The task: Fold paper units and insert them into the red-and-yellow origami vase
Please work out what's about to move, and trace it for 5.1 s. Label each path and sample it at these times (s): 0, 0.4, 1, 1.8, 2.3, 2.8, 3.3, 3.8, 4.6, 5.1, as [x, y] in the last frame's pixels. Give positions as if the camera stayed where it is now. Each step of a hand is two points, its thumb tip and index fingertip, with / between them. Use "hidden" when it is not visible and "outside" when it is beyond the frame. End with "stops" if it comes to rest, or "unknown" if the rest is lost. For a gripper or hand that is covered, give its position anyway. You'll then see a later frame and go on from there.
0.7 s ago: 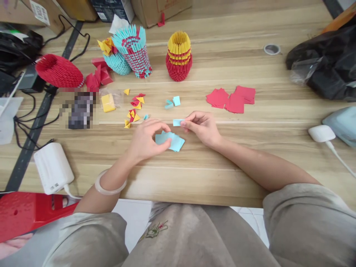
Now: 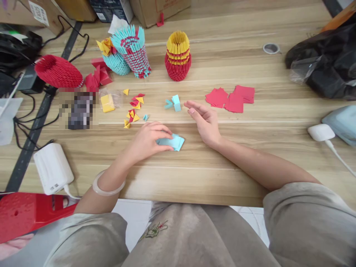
light blue paper sheet: [166, 140] [172, 133] [171, 129] [169, 131] [172, 140] [178, 134] [175, 133] [175, 134] [174, 134] [176, 131]
left hand: [174, 149]/[172, 141] [173, 137]/[169, 135] [176, 137]/[171, 129] [177, 137]/[171, 127] [179, 146]/[173, 125] [179, 141]/[176, 130] [176, 138]/[175, 128] stops
right hand: [189, 109]/[186, 102] [186, 116]/[182, 119] [176, 138]/[173, 138] [179, 134]/[175, 138] [178, 142]/[169, 132] [177, 130]/[179, 129] [176, 130]/[178, 131] [176, 131]/[178, 131] [178, 126]/[179, 131] [178, 126]/[181, 132]

